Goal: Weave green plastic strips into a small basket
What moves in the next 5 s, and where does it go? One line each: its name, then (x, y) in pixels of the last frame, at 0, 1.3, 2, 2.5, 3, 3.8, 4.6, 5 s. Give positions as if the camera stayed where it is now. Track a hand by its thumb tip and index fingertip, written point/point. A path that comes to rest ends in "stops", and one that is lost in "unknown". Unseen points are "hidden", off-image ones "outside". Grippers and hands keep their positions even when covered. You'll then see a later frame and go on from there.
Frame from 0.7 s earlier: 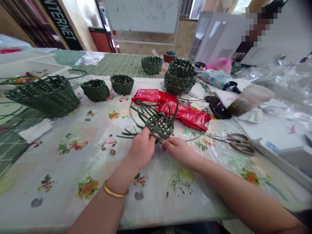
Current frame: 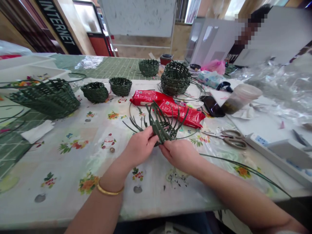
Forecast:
unfinished green woven basket: (161, 129) (153, 126) (155, 129) (156, 131) (155, 132) (156, 133) (152, 130) (156, 133)
long green plastic strip: (214, 157) (215, 135) (210, 165) (206, 171) (206, 168) (209, 174) (211, 135) (208, 168)
left hand: (157, 138)/(159, 138) (157, 137)/(154, 139) (160, 147)/(157, 147) (161, 148)/(158, 149) (159, 147)/(158, 147) (162, 150)/(159, 151) (158, 144)/(156, 146) (163, 149)/(161, 149)
right hand: (162, 146)/(167, 152) (177, 136)/(176, 138) (167, 152)/(162, 152) (168, 149)/(164, 150) (169, 151)/(169, 149) (172, 157)/(172, 154) (177, 133)/(180, 133) (171, 147)/(171, 146)

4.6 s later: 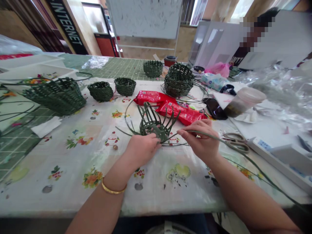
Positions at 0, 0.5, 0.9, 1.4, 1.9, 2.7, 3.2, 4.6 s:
long green plastic strip: (212, 136) (208, 168) (218, 128) (211, 149) (212, 152) (215, 138) (226, 153) (231, 164)
left hand: (160, 144)/(158, 145) (164, 149)/(163, 149) unknown
right hand: (179, 133)/(182, 133) (173, 146)/(173, 146) (180, 126)/(182, 132) (179, 145)/(175, 144) (177, 137)/(177, 136) (177, 131)/(181, 136) (172, 136)/(177, 144) (170, 148)/(166, 147)

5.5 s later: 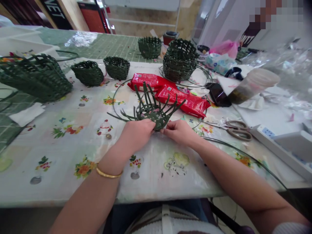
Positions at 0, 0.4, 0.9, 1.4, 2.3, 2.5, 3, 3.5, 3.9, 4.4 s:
unfinished green woven basket: (153, 116) (158, 113) (164, 113) (164, 114) (163, 115) (164, 116) (161, 120) (159, 119) (160, 117) (162, 116)
long green plastic strip: (217, 141) (224, 146) (251, 165) (251, 162) (248, 161) (247, 160) (245, 159) (233, 149) (228, 144) (221, 136)
left hand: (152, 128)/(154, 128) (148, 125)/(155, 118) (156, 123)/(160, 113) (157, 126)/(164, 110) (161, 128)/(159, 116) (161, 128)/(159, 118) (163, 130)/(152, 107) (162, 129)/(148, 109) (160, 127)/(148, 113) (160, 131)/(164, 116)
right hand: (162, 132)/(170, 137) (162, 124)/(170, 134) (168, 120)/(180, 131) (168, 121)/(177, 133) (168, 123)/(180, 136) (168, 125)/(180, 138) (175, 127)/(190, 139) (175, 127)/(190, 141) (169, 127)/(183, 139) (165, 131)/(178, 138)

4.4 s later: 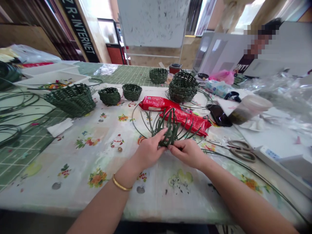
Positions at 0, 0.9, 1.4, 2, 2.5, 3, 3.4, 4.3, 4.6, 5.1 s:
unfinished green woven basket: (167, 133) (163, 133) (164, 132) (163, 131) (166, 132) (169, 136) (172, 138) (171, 138) (171, 138) (167, 135)
long green plastic strip: (219, 154) (241, 176) (230, 163) (228, 164) (226, 161) (233, 133) (241, 126) (235, 133) (238, 130) (224, 146)
left hand: (165, 146)/(169, 134) (167, 151)/(166, 148) (164, 148)/(164, 151) (165, 148)/(163, 152) (167, 147)/(166, 150) (167, 149)/(162, 153) (169, 150)/(164, 155) (168, 145)/(165, 151) (166, 145)/(166, 146) (165, 146)/(163, 147)
right hand: (170, 147)/(181, 154) (172, 149)/(176, 155) (174, 149)/(173, 152) (171, 146)/(168, 141) (173, 141)/(176, 145) (185, 136)/(179, 136) (191, 141)/(189, 144) (186, 137)/(194, 146) (185, 137)/(190, 141) (178, 146)/(176, 141)

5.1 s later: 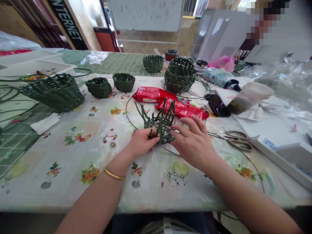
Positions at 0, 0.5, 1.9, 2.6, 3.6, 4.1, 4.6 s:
unfinished green woven basket: (162, 127) (160, 128) (155, 122) (155, 122) (158, 126) (158, 128) (158, 129)
long green plastic strip: (222, 138) (217, 137) (205, 149) (206, 155) (215, 137) stops
left hand: (160, 139)/(158, 140) (160, 142)/(160, 143) (157, 130)/(155, 133) (157, 132)/(156, 134) (162, 140)/(163, 141) (163, 144)/(164, 145) (162, 144)/(165, 144)
right hand: (173, 139)/(171, 134) (172, 140)/(170, 143) (159, 142)/(155, 137) (164, 142)/(161, 141) (171, 135)/(160, 130) (170, 137)/(160, 135) (166, 136)/(163, 131)

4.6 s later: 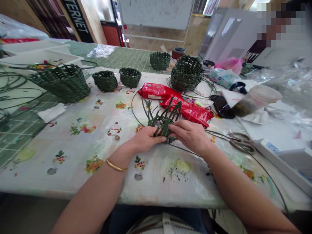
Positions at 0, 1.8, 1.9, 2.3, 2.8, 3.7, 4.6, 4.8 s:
long green plastic strip: (219, 136) (214, 156) (213, 152) (217, 149) (194, 135) (223, 155) (221, 140) (217, 136)
left hand: (167, 140)/(169, 140) (160, 134)/(163, 134) (160, 138)/(164, 136) unknown
right hand: (171, 133)/(168, 128) (167, 136)/(171, 144) (167, 136)/(172, 145) (166, 136)/(172, 148) (167, 135)/(169, 141) (175, 130)/(173, 131) (167, 137)/(177, 139) (169, 135)/(175, 138)

